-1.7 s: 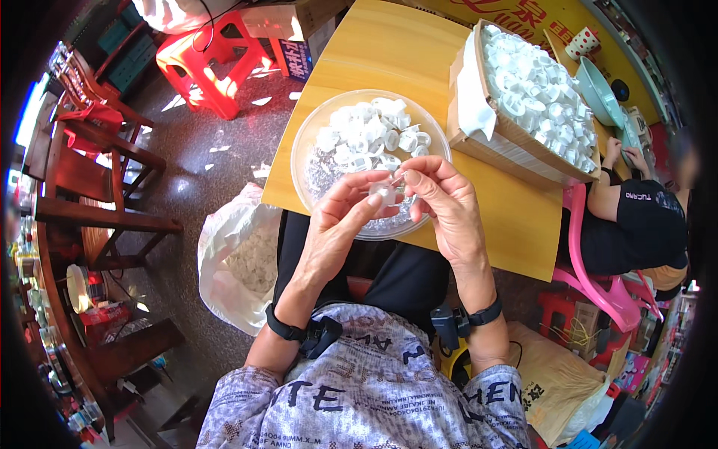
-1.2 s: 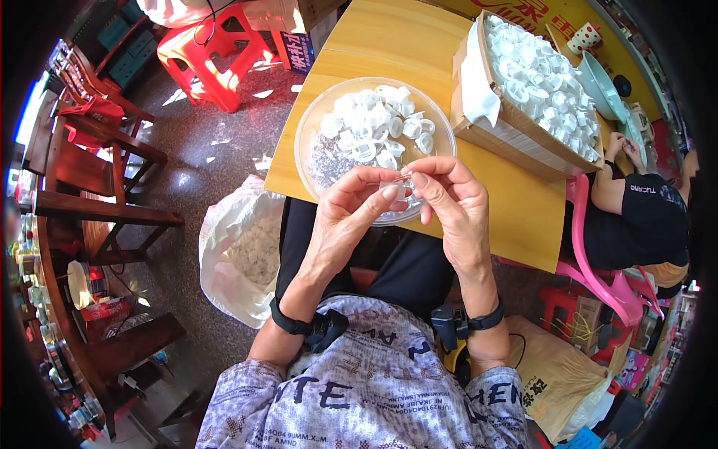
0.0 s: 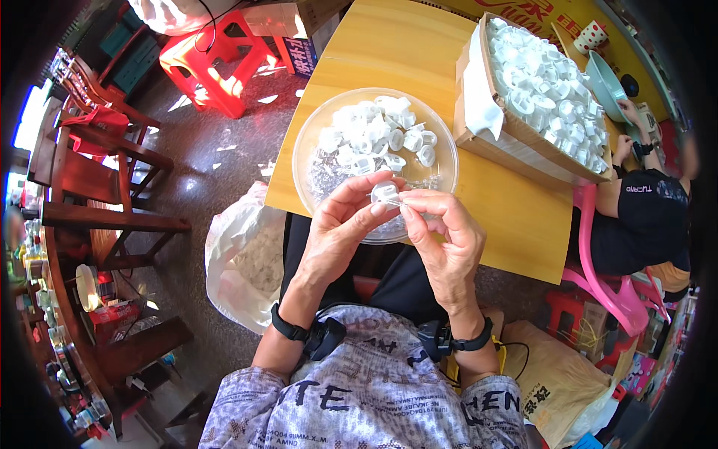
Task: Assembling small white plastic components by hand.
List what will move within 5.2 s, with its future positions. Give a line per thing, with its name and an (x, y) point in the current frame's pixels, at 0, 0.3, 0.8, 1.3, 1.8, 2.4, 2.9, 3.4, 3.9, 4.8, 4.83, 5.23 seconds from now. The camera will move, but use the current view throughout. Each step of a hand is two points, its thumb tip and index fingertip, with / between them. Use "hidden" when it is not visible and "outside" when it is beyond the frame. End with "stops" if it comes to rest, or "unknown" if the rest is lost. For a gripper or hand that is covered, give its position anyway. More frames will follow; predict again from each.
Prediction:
white plastic cap: (385, 195) (386, 193) (389, 202) (393, 206) (396, 203) (400, 204) (398, 207) (604, 156) hidden hidden hidden hidden
white plastic cap: hidden hidden hidden hidden hidden hidden hidden hidden hidden (406, 167) (405, 171) (376, 185)
small metal wire spring: (393, 202) (393, 201) (401, 204) (407, 208) (410, 204) (408, 205) hidden hidden hidden hidden hidden hidden
left hand: (379, 205)/(386, 173) (381, 203)/(389, 171) (386, 218)/(386, 178) (391, 226)/(388, 184) (393, 224)/(393, 182) (397, 224)/(396, 183) (397, 228)/(398, 193) (371, 206)/(370, 177) (369, 201)/(375, 185) (385, 192)/(384, 166) (387, 192)/(384, 165) (383, 200)/(376, 172)
right hand: (406, 211)/(411, 200) (407, 211)/(411, 198) (418, 211)/(420, 199) (425, 211)/(423, 206) (426, 210)/(428, 203) (419, 211)/(421, 204) (415, 220)/(417, 216) (610, 166)/(613, 166) (601, 173)/(603, 160) (422, 168)/(418, 172) (421, 171)/(416, 173) (421, 178)/(425, 176)

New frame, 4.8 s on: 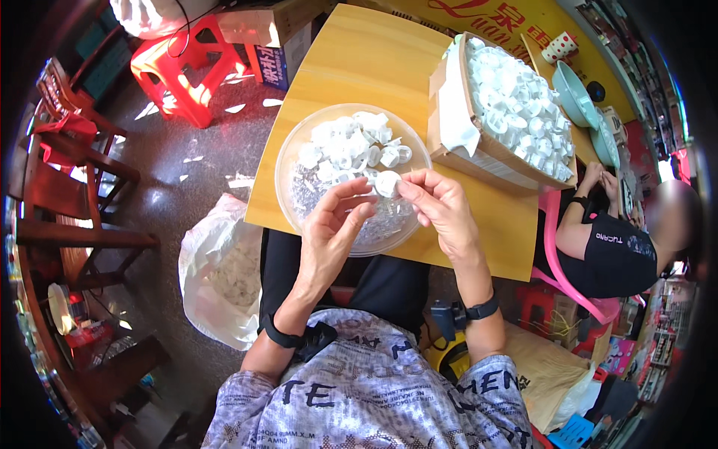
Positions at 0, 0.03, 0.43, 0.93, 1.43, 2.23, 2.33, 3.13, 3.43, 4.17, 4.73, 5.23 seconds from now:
white plastic cap: (387, 183) (386, 186) (359, 201) (364, 201) (373, 216) (373, 215) (371, 212) (365, 211) (367, 214) (369, 216) (371, 220) (373, 220)
small metal wire spring: hidden hidden hidden hidden (390, 200) (388, 214) (385, 213) (377, 210) (381, 214) (380, 218) stops
left hand: (368, 207)/(365, 182) (370, 207)/(366, 181) (367, 215)/(358, 188) (367, 217)/(360, 187) (377, 228)/(375, 197) (374, 225)/(374, 191) (371, 221)/(372, 187) (370, 229)/(365, 187) (371, 235)/(365, 192) (371, 235)/(365, 193) (372, 231)/(370, 193) (373, 233)/(373, 195)
right hand: (403, 184)/(398, 187) (402, 186)/(396, 188) (400, 192)/(403, 190) (395, 170)/(399, 169) (411, 192)/(403, 183) (397, 220)/(397, 210) (396, 219)/(397, 210) (390, 217)/(392, 211) (397, 215)/(395, 213) (395, 222)/(397, 219) stops

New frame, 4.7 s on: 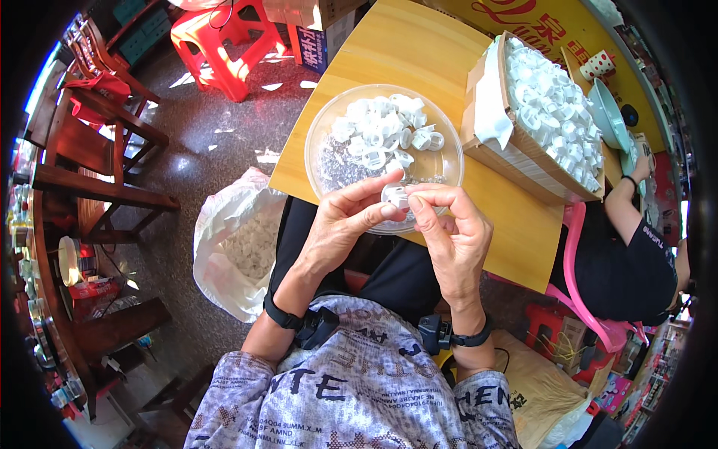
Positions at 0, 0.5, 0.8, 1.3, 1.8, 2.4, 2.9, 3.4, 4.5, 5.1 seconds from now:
white plastic cap: (395, 198) (396, 198) (401, 197) (397, 199) (396, 200) (395, 199) (398, 200) (399, 202) (409, 228) (392, 235)
left hand: (394, 210)/(397, 173) (395, 211)/(400, 175) (397, 214)/(401, 173) (395, 213)/(398, 177) (390, 208)/(398, 178) (388, 209)/(399, 178) (391, 209)/(401, 179) (395, 217)/(399, 179) (406, 247)/(409, 200) (391, 253)/(394, 209)
right hand: (418, 201)/(419, 196) (421, 203)/(421, 200) (425, 200)/(421, 198) (421, 204)/(422, 201) (420, 208)/(420, 202) (415, 209)/(416, 203) (419, 211)/(420, 204) (422, 206)/(422, 200) (431, 237)/(429, 227) (412, 247)/(412, 242)

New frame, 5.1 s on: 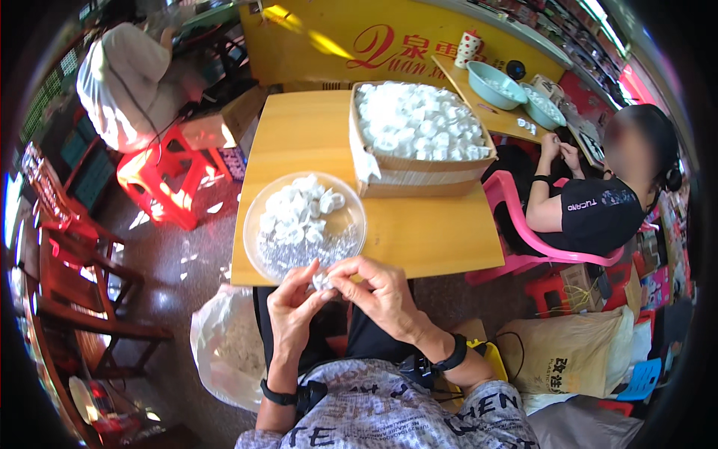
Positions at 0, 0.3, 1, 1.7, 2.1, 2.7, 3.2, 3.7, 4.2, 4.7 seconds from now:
white plastic cap: (322, 281) (370, 194) (484, 133) hidden hidden hidden hidden hidden hidden hidden
left hand: (331, 295)/(317, 262) (297, 261)/(295, 237) (292, 265)/(293, 247) (287, 270)/(290, 254) (305, 266)/(310, 250) (304, 265)/(308, 251) (305, 264)/(310, 250) (308, 245)/(310, 233) (317, 251)/(320, 246) (317, 254)/(319, 247)
right hand: (338, 281)/(337, 278) (387, 193)/(385, 194) (493, 130)/(496, 131) (481, 144)/(482, 144) (343, 212)/(343, 202) (335, 232)/(337, 227) (339, 237)/(340, 236) (328, 238)/(330, 231) (330, 248)/(331, 241) (335, 246)/(329, 247)

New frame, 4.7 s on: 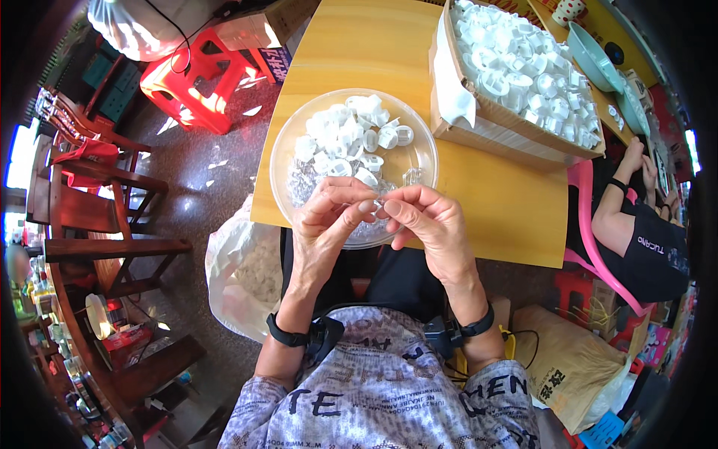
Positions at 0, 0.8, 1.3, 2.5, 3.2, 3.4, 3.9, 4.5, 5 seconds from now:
white plastic cap: (366, 177) (358, 172) (353, 194) (355, 195) (356, 205) (356, 200) (543, 47) hidden hidden
white plastic cap: hidden hidden hidden hidden hidden hidden hidden (389, 134) (378, 147)
small metal wire spring: (379, 205) (398, 196) (365, 201) (368, 199) hidden hidden hidden hidden hidden
left hand: (367, 207)/(371, 198) (364, 184)/(356, 172) (337, 198)/(344, 200) (352, 207)/(355, 202) (360, 230)/(350, 194) (358, 223)/(349, 187) (347, 200)/(351, 177) (351, 191)/(358, 174) (351, 188)/(353, 167)
right hand: (393, 204)/(385, 201) (417, 199)/(411, 188) (376, 208)/(376, 196) (384, 207)/(385, 197) (375, 214)/(371, 205) (372, 209)/(374, 199) (548, 44)/(551, 46) (402, 142)/(404, 133) (389, 156)/(392, 150)

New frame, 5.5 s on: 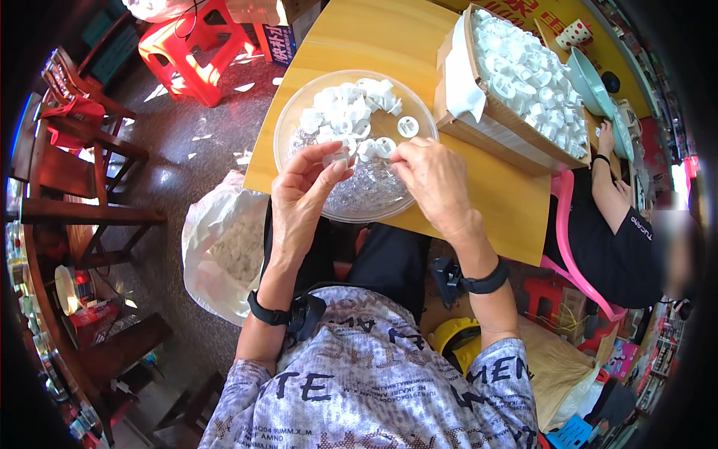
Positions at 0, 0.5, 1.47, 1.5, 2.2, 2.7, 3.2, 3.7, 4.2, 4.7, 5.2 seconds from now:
white plastic cap: (335, 159) (340, 160) (361, 178) (362, 178) (357, 161) (356, 167) (363, 162) (363, 164) (364, 170) (367, 175) (365, 180)
left hand: (343, 164)/(340, 144) (348, 171)/(340, 144) (369, 183)/(371, 170) (369, 183)/(371, 171) (364, 178)/(364, 169) (366, 180)/(365, 162) (368, 180)/(358, 145) (369, 180)/(358, 150) (370, 187)/(358, 156) (374, 194)/(366, 164) (364, 203)/(360, 177)
right hand: (397, 166)/(401, 157) (393, 165)/(398, 162) (383, 160)/(380, 148) (382, 161)/(379, 150) (390, 170)/(384, 182) (390, 171)/(386, 176) (381, 177)/(382, 166) (381, 181)/(384, 171) (384, 185)/(388, 176) (386, 183)/(388, 176) (382, 186)/(383, 181)

